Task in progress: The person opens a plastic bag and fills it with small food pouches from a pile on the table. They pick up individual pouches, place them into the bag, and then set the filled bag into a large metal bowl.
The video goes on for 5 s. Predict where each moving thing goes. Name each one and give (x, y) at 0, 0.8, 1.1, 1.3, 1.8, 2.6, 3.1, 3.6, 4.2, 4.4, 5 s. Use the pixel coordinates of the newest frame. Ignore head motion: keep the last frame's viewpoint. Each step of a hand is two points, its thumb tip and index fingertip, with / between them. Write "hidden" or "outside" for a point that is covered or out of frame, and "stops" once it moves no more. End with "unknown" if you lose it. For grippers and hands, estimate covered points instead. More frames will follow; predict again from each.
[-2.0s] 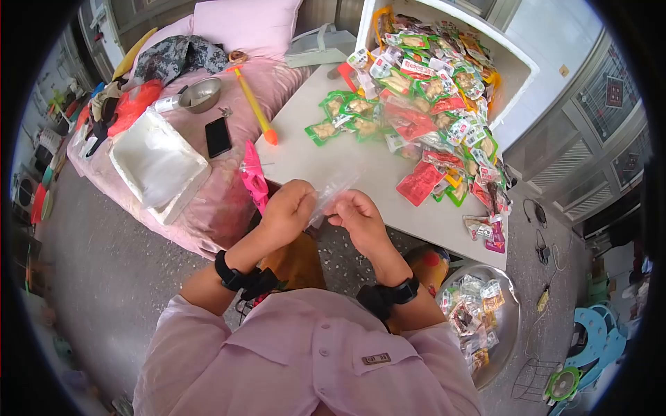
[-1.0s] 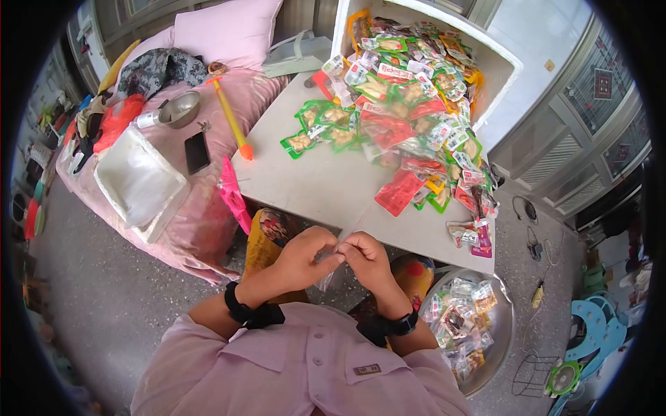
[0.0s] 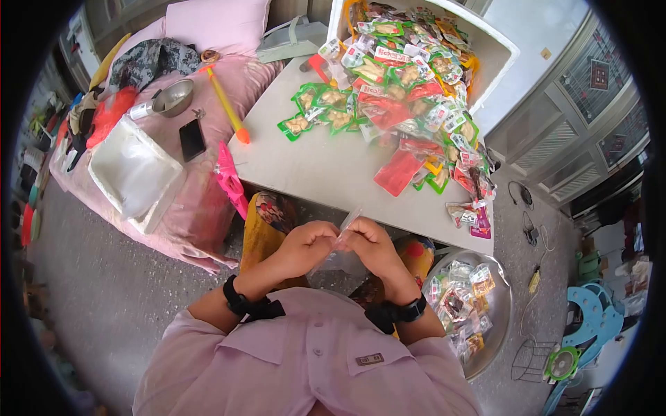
clear plastic zip bag: (341, 250) (339, 256) (339, 257) (338, 256) (340, 258) (308, 196) (325, 173) (320, 166) stops
red food pouch: (398, 172) (398, 172) (398, 172) (398, 172) (398, 172) (398, 172) (398, 172) (398, 172) (394, 185) (387, 189) (366, 186)
left hand: (332, 242)/(335, 243) (333, 245)/(336, 248) (336, 250)/(338, 249) (333, 247)/(338, 248) (336, 247)/(340, 250) (289, 195)/(291, 185) (322, 201)/(322, 196) (345, 194)/(341, 196) (346, 191)/(342, 192) stops
right hand: (344, 234)/(341, 238) (349, 239)/(345, 244) (346, 236)/(341, 244) (347, 236)/(342, 243) (345, 243)/(343, 245) (321, 194)/(324, 196) (341, 186)/(337, 184) (413, 174)/(418, 175) (409, 192)/(410, 190) (401, 198)/(402, 196) (377, 199)/(374, 196)

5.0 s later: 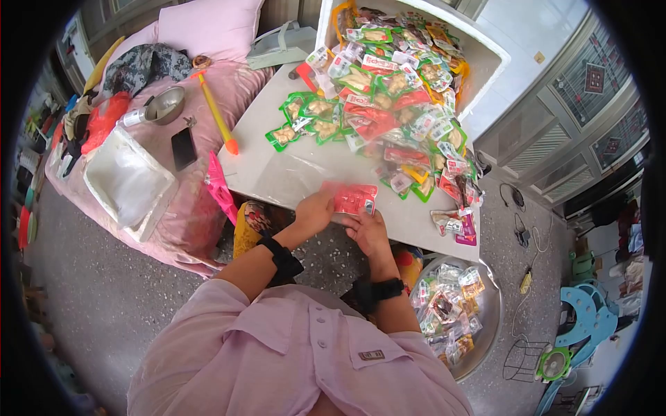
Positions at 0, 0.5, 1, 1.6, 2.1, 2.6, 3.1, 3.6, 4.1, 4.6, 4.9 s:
red food pouch: (350, 198) (342, 194) (329, 190) (324, 184) (318, 178) (311, 176) stops
red food pouch with white label: (407, 157) (407, 157) (407, 157) (407, 157) (407, 157) (407, 157) (406, 154) (375, 182) (350, 212) (339, 216) (338, 218)
left hand: (332, 202)/(329, 202) (334, 204)/(331, 201) (331, 205)/(329, 203) (321, 204)/(319, 201) (325, 204)/(324, 200) (319, 206)/(319, 202) (319, 207)/(318, 203) (317, 205)/(318, 200) (314, 199)/(314, 196) (318, 208)/(319, 202) (320, 210)/(320, 203)
right hand: (360, 210)/(357, 207) (360, 209)/(361, 207) (345, 214)/(344, 212) (338, 202)/(337, 202) (333, 198)/(332, 200) (359, 190)/(359, 183) (391, 161)/(387, 156) (385, 203)/(388, 203) (375, 220)/(373, 214) (352, 229)/(350, 223) (348, 245)/(350, 229)

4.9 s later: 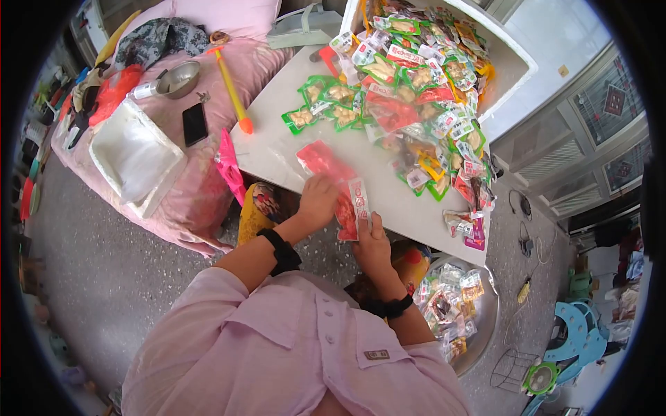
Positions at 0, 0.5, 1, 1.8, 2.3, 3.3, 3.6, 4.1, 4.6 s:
red food pouch: (323, 164) (324, 165) (318, 163) (312, 173) (309, 161) (311, 160) (309, 164) stops
red food pouch with white label: (352, 209) (379, 201) (356, 201) (317, 179) (311, 165) (311, 164) (308, 169) (308, 169) (303, 165)
red food pouch: (393, 112) (393, 112) (393, 112) (393, 112) (393, 112) (398, 129) (378, 177) (360, 199) (391, 206)
left hand: (334, 199)/(334, 191) (329, 188)/(330, 185) (338, 192)/(338, 189) (327, 205)/(326, 202) (330, 192)/(331, 186) (330, 194)/(332, 187) (348, 199)/(348, 179) (362, 211)/(369, 202) (351, 191)/(348, 173)
right hand: (359, 237)/(362, 221) (398, 220)/(398, 215) (374, 210)/(371, 209) (336, 200)/(333, 201) (351, 180)/(349, 176) (416, 130)/(416, 127) (402, 159)/(401, 160) (379, 237)/(375, 228) (412, 229)/(410, 228)

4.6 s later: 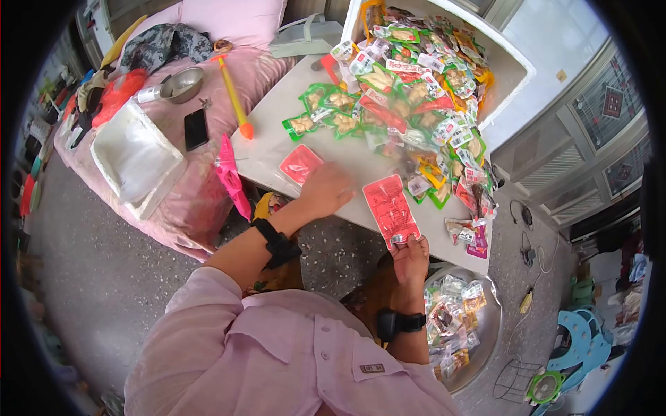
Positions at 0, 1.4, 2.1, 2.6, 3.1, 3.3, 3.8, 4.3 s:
clear plastic zip bag: (305, 170) (299, 177) (286, 177) (285, 176) (282, 182) (290, 176) (287, 182) (311, 192)
red food pouch: (305, 165) (296, 172) (277, 173) (268, 175) (261, 184) (270, 176) (269, 183) (291, 187)
red food pouch with white label: (303, 170) (293, 176) (275, 177) (266, 178) (259, 188) (268, 180) (267, 188) (288, 190)
red food pouch: (391, 212) (352, 209) (324, 188) (302, 180) (295, 184) (302, 174) (292, 178) (320, 192)
left hand: (350, 196)/(348, 178) (317, 204)/(316, 199) (318, 203)/(318, 198) (319, 210)/(321, 204) (319, 211)/(321, 204) (319, 209)/(320, 203) (316, 215)/(316, 210) (312, 235)/(321, 226)
right hand: (413, 236)/(411, 234) (381, 217)/(378, 217) (353, 197)/(351, 197) (328, 194)/(326, 192) (327, 195)/(325, 194) (325, 188)/(325, 184) (342, 182)/(347, 174) (358, 183)/(357, 177)

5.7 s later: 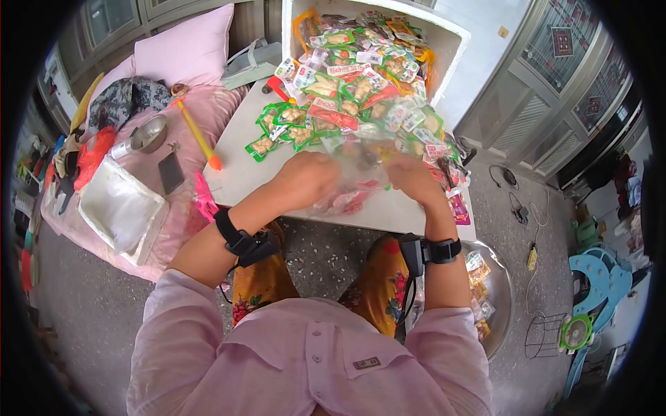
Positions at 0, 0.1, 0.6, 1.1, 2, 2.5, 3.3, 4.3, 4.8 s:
clear plastic zip bag: (356, 179) (351, 178) (350, 177) (335, 220) (427, 277) (428, 305) (491, 297) stops
red food pouch: (343, 200) (339, 199) (338, 193) (332, 223) (432, 285) (429, 310) (502, 288) hidden hidden
red food pouch with white label: (348, 203) (345, 202) (344, 197) (334, 227) (432, 288) (429, 312) (500, 290) hidden hidden
red food pouch: (355, 198) (355, 196) (355, 192) (343, 225) (437, 285) (432, 310) (504, 288) hidden hidden
left hand: (331, 183)/(326, 179) (328, 174)/(324, 170) (326, 168)/(327, 156) (327, 190)/(334, 186) (319, 246)/(319, 247) (297, 262)/(296, 262) (290, 260)/(290, 258) (360, 287)/(371, 279) (370, 387)/(375, 391)
right hand: (389, 169)/(387, 171) (387, 163)/(386, 164) (393, 165)/(390, 168) (392, 223)/(396, 206) (470, 277)/(468, 276) (455, 306)/(452, 307) (512, 316)/(510, 319) (471, 222)/(474, 219) (440, 184)/(451, 182)

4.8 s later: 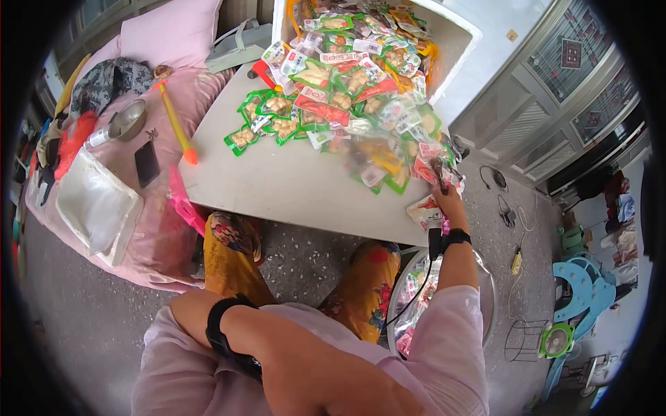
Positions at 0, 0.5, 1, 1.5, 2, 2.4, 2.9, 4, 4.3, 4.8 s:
clear pouch of dark meat: (437, 171) (411, 174) (407, 171) (406, 169) (411, 164) (357, 158) (350, 176) stops
clear pouch of dark meat: (448, 171) (448, 171) (448, 171) (448, 171) (448, 171) (448, 171) (444, 172) (452, 185) (468, 184) (333, 165)
left hand: outside outside outside outside outside outside (306, 207)/(307, 191) stops
right hand: (434, 190)/(445, 188) (415, 203)/(429, 184) (422, 190)/(437, 178) (406, 189)/(418, 171) (423, 179)/(425, 177) (371, 182)/(371, 179) (434, 160)/(437, 157) (480, 191)/(483, 188) (494, 199)/(496, 195) (379, 152)/(379, 146)

